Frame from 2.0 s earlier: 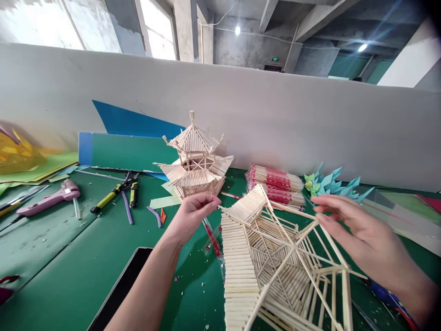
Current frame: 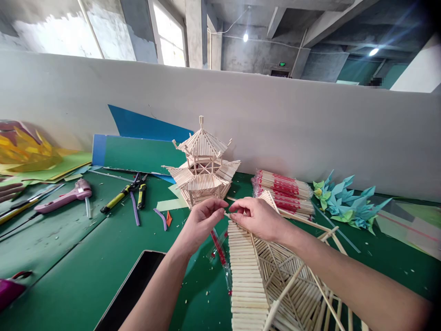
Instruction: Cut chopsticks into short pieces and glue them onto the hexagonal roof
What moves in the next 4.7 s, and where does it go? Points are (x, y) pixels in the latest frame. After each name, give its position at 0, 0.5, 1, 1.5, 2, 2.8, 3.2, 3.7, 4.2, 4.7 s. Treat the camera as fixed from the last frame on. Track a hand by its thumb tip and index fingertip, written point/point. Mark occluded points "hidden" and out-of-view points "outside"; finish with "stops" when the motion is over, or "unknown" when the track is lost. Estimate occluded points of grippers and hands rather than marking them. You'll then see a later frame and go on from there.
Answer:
left hand: (226, 209)/(229, 206) (225, 204)/(223, 220) stops

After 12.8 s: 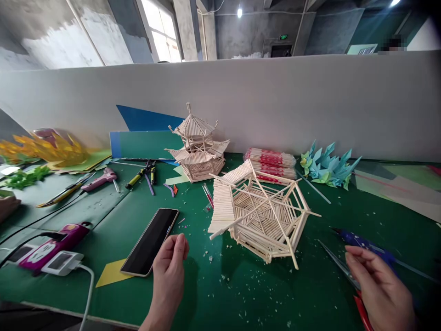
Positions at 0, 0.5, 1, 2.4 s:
left hand: (185, 236)/(187, 251) (219, 261)/(220, 280) (232, 261)/(227, 244) (249, 255)/(239, 236)
right hand: (348, 254)/(345, 251) (363, 266)/(361, 260) (343, 260)/(341, 246) (303, 228)/(299, 211)

